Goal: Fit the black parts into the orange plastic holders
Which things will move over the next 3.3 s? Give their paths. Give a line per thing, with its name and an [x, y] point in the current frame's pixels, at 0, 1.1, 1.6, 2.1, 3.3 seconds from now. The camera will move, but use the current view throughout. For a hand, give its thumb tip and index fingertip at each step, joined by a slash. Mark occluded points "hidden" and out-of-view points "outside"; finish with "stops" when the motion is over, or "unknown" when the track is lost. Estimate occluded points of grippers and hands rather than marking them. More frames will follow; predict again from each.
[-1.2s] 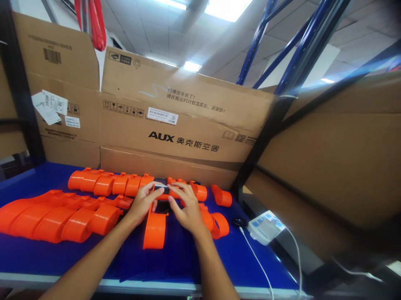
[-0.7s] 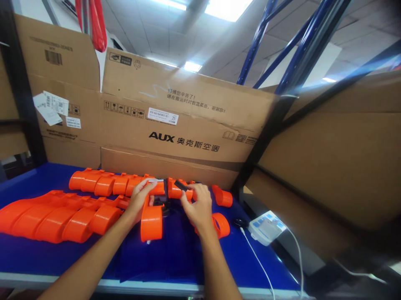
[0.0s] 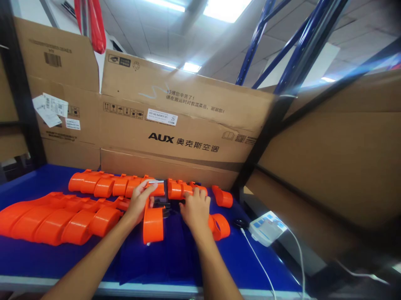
orange plastic holder: [154, 223] [151, 227] [144, 217] [152, 206] [214, 201]
thin white-backed strip: [157, 182] [169, 188] [173, 205] hidden hidden
left hand: [157, 184]/[157, 184] [162, 188]/[161, 185] [149, 178]/[150, 184] [142, 175]/[144, 179] [153, 181]/[156, 178]
right hand: [182, 200]/[185, 194] [177, 189]/[176, 188] [179, 202]/[176, 205] [165, 210]/[164, 191] [208, 187]/[213, 187]

